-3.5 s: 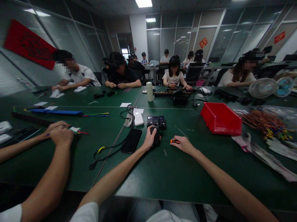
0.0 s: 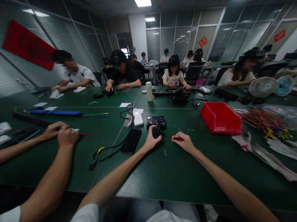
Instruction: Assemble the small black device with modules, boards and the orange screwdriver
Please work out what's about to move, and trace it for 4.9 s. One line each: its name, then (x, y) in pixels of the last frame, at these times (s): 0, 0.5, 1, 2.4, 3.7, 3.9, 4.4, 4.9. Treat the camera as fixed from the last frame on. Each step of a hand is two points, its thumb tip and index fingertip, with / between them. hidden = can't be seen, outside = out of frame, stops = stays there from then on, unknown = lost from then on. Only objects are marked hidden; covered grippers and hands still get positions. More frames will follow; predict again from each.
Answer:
small black device: (156, 133) (156, 133) (155, 133) (163, 138) (168, 146) stops
orange screwdriver: (177, 139) (177, 139) (177, 139) (172, 135) (183, 146) stops
flat black cover plates: (158, 120) (158, 120) (158, 120) (158, 120) (158, 120) (159, 120) (164, 123) (179, 127)
left hand: (161, 136)/(157, 127) (161, 136)/(157, 127) (160, 136)/(157, 127) (163, 135)/(159, 128) (160, 133)/(160, 124) (157, 130)/(158, 116) (161, 130)/(163, 117) (178, 136)/(179, 121)
right hand: (174, 141)/(175, 139) (174, 141)/(173, 139) (173, 141)/(173, 139) (167, 146)/(168, 139) (174, 136)/(174, 129) (168, 133)/(170, 121) (165, 132)/(167, 118) (181, 136)/(182, 121)

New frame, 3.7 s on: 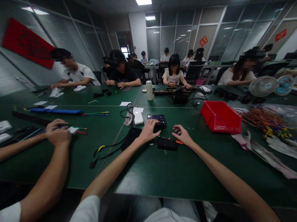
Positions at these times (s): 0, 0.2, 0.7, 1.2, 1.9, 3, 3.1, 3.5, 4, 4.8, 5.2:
flat black cover plates: (159, 118) (159, 118) (164, 121) (180, 126) (176, 132) hidden hidden hidden hidden (183, 130) (183, 131)
pair of modules with green circuit boards: hidden hidden hidden hidden (161, 119) (182, 128) (183, 127) (190, 128) (191, 126) (202, 122) (201, 122)
left hand: (160, 132)/(161, 123) (158, 128)/(158, 114) (161, 128)/(163, 116) (178, 134)/(179, 120) (159, 127)/(162, 113) (177, 141)/(179, 120) (181, 139)/(181, 119) (185, 141)/(186, 121) (189, 141)/(188, 119) (186, 138)/(185, 123) (187, 137)/(185, 123)
right hand: (174, 134)/(174, 127) (168, 131)/(170, 119) (165, 130)/(167, 116) (181, 135)/(182, 119) (163, 127)/(163, 112) (180, 135)/(178, 122) (181, 134)/(180, 121) (188, 134)/(189, 122) (190, 129)/(192, 119) (200, 122)/(207, 115) (199, 123)/(205, 115)

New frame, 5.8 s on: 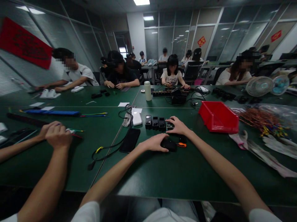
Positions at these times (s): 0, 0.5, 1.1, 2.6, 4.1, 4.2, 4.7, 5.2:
small black device: (168, 145) (164, 145) (153, 139) (154, 136) stops
orange screwdriver: (181, 145) (181, 145) (173, 143) (175, 142) (177, 144) (178, 141) stops
left hand: (168, 153)/(171, 138) (162, 149)/(162, 139) (152, 130)/(158, 134) (160, 139)/(155, 129) stops
right hand: (168, 133)/(166, 121) (166, 131)/(166, 118) (172, 146)/(173, 143) (172, 143)/(169, 142) (176, 139)/(171, 141) (178, 135)/(172, 139) (176, 139)/(177, 142) (176, 141)/(176, 141)

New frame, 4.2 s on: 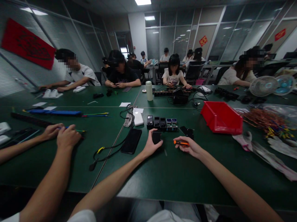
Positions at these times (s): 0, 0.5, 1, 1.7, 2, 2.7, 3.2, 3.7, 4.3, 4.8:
right hand: (180, 136)/(175, 140) (178, 141)/(179, 143) (179, 142)/(178, 142) (181, 136)/(180, 139) (181, 137)/(180, 138) (183, 135)/(179, 135) (180, 137)/(179, 139) (180, 140)/(179, 139) (181, 136)/(181, 138) (180, 139)/(180, 138)

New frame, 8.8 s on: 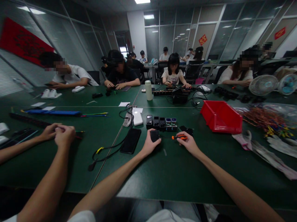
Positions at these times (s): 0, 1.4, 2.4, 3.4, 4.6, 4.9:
small black device: (155, 136) (154, 136) (155, 135) (158, 140) (166, 150) (165, 147)
orange screwdriver: (179, 138) (179, 138) (179, 137) (178, 139) (174, 142) (175, 141)
left hand: (160, 139)/(156, 131) (160, 139)/(155, 131) (160, 139)/(156, 131) (164, 145)/(158, 132) (171, 161)/(169, 142) (161, 139)/(165, 134)
right hand: (179, 139)/(178, 136) (181, 137)/(179, 132) (180, 136)/(179, 132) (179, 136)/(181, 138) (173, 150)/(168, 141) (173, 149)/(168, 140)

